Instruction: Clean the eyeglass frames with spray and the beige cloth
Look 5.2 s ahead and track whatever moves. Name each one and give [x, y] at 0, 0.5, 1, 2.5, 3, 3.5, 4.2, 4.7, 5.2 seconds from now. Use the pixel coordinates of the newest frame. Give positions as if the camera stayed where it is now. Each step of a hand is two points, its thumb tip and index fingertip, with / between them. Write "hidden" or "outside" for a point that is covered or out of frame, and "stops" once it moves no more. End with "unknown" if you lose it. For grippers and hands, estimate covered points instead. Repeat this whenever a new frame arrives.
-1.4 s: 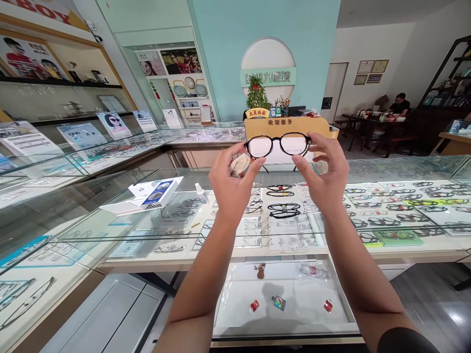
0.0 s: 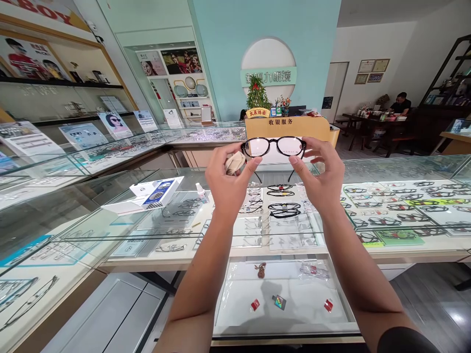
beige cleaning cloth: [235, 163] [235, 162] [233, 164] [240, 168] [243, 169] [236, 166] [239, 171] stops
right hand: [291, 158]/[301, 141] [291, 159]/[301, 143] [289, 159]/[294, 144] [288, 161]/[298, 138] [288, 161]/[299, 138] [306, 155]/[305, 142] [309, 151]/[305, 147] stops

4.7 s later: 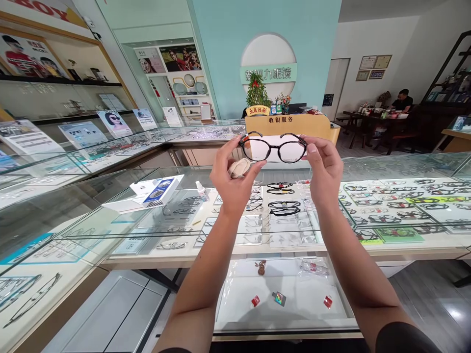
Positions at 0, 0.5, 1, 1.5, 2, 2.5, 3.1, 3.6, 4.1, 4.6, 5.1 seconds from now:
round black eyeglasses with red tag: [274, 148] [274, 148] [274, 149] [275, 151] [284, 160] [282, 161] [282, 161] [271, 146] [286, 171] [283, 190] [284, 196]
beige cleaning cloth: [239, 168] [240, 167] [242, 165] [243, 164] [255, 168] [254, 168] [255, 168] [257, 159] [276, 170] [282, 187] [283, 191]
left hand: [266, 162]/[239, 141] [266, 163]/[241, 139] [267, 163]/[245, 139] [267, 162]/[247, 138] [277, 169]/[265, 144] [276, 169]/[263, 141] [273, 163]/[260, 149] [278, 150]/[267, 168] [284, 175]/[275, 180] [283, 193]/[282, 190] [284, 195]/[283, 193]
right hand: [309, 147]/[304, 143] [310, 146]/[299, 143] [310, 145]/[298, 145] [307, 147]/[297, 144] [288, 161]/[285, 164] [286, 161]/[283, 165] [285, 161]/[283, 163] [274, 161]/[266, 154] [332, 170]/[334, 179] [346, 177]/[344, 183] [345, 176]/[344, 183]

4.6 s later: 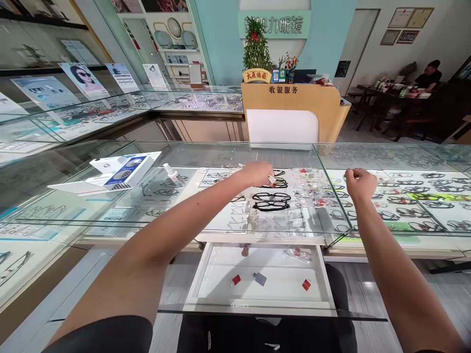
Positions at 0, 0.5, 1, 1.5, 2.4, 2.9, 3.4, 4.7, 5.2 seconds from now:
black eyeglasses with yellow tag: [268, 185] [268, 185] [274, 180] [274, 177] [238, 198] [234, 218] [241, 212] stops
beige cleaning cloth: [271, 178] [272, 183] [270, 174] [252, 182] [232, 233] [224, 249] [229, 241] stops
left hand: [271, 187]/[271, 181] [272, 189]/[272, 185] [268, 179]/[271, 172] [270, 178]/[270, 175] [251, 192]/[250, 196] [247, 212]/[247, 216] [250, 211]/[249, 214] stops
right hand: [350, 172]/[346, 178] [349, 171]/[346, 179] [351, 171]/[351, 180] [351, 171]/[351, 180] [286, 198]/[283, 195] [267, 219]/[258, 227] [266, 220]/[257, 231] [262, 224]/[255, 232] [260, 222]/[257, 229]

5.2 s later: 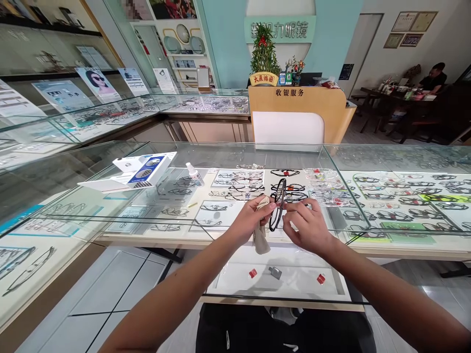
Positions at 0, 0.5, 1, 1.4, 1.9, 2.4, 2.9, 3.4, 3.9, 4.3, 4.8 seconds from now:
black eyeglasses with yellow tag: [278, 204] [282, 209] [281, 205] [282, 205] [281, 205] [280, 205] [276, 205] [276, 208] [276, 210] [274, 209] [269, 210]
right hand: [287, 217]/[285, 222] [286, 219]/[289, 222] [286, 211]/[288, 212] [286, 212]/[287, 215] [285, 213]/[285, 215] [285, 214]/[285, 216] [291, 211]/[296, 218] [285, 211]/[297, 207] [297, 198]/[295, 193] [294, 202]/[296, 201] [294, 212]/[293, 203]

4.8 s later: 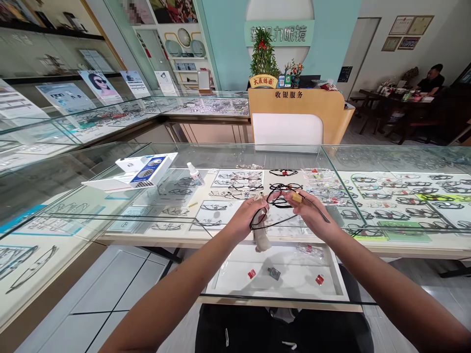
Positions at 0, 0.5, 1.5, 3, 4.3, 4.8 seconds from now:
black eyeglasses with yellow tag: [267, 207] [261, 199] [279, 207] [287, 179] [259, 165] [263, 160]
beige cleaning cloth: [261, 234] [259, 219] [260, 211] hidden [145, 235] [145, 235]
small white spray bottle: [195, 174] [195, 174] [195, 174] [210, 145] [228, 148] [234, 146]
left hand: [269, 202]/[265, 207] [263, 197]/[260, 203] [273, 205]/[274, 206] [220, 147]/[218, 142] [242, 128]/[237, 170] [242, 127]/[240, 169]
right hand: [291, 209]/[289, 200] [273, 249]/[273, 196] [274, 219]/[274, 217] [288, 189]/[282, 192] [259, 166]/[245, 178] [265, 158]/[251, 169]

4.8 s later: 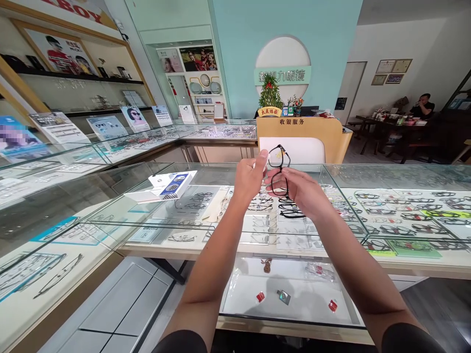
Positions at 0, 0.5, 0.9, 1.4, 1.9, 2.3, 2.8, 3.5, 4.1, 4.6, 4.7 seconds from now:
black eyeglasses with yellow tag: [279, 170] [291, 166] [288, 162] [286, 164] [286, 164] [285, 164] [284, 165] [281, 166] [282, 166] [285, 164] [286, 163]
beige cleaning cloth: [219, 202] [219, 202] [219, 202] [219, 202] [219, 202] [219, 202] [220, 213] [222, 211] [224, 209] [238, 197] [246, 187]
small white spray bottle: [261, 161] [273, 171] [240, 156] [194, 192] [194, 194] [193, 195] [193, 195] [193, 195] [193, 195] hidden hidden
left hand: [265, 149]/[261, 178] [284, 161]/[269, 186] [243, 144]/[245, 167] [202, 197]/[197, 191] [202, 200]/[192, 191] [197, 196]/[183, 188] [224, 206]/[217, 208] [218, 199]/[215, 198] [224, 203]/[219, 204] [224, 179]/[222, 183] [230, 168]/[229, 172]
right hand: [281, 168]/[270, 176] [293, 158]/[284, 162] [292, 160]/[281, 161] [290, 162]/[281, 163] [290, 162]/[280, 163] [288, 162]/[279, 164] [286, 163]/[278, 165] [284, 164]/[276, 166] [286, 163]/[277, 166] [289, 162]/[279, 164] [290, 160]/[280, 163]

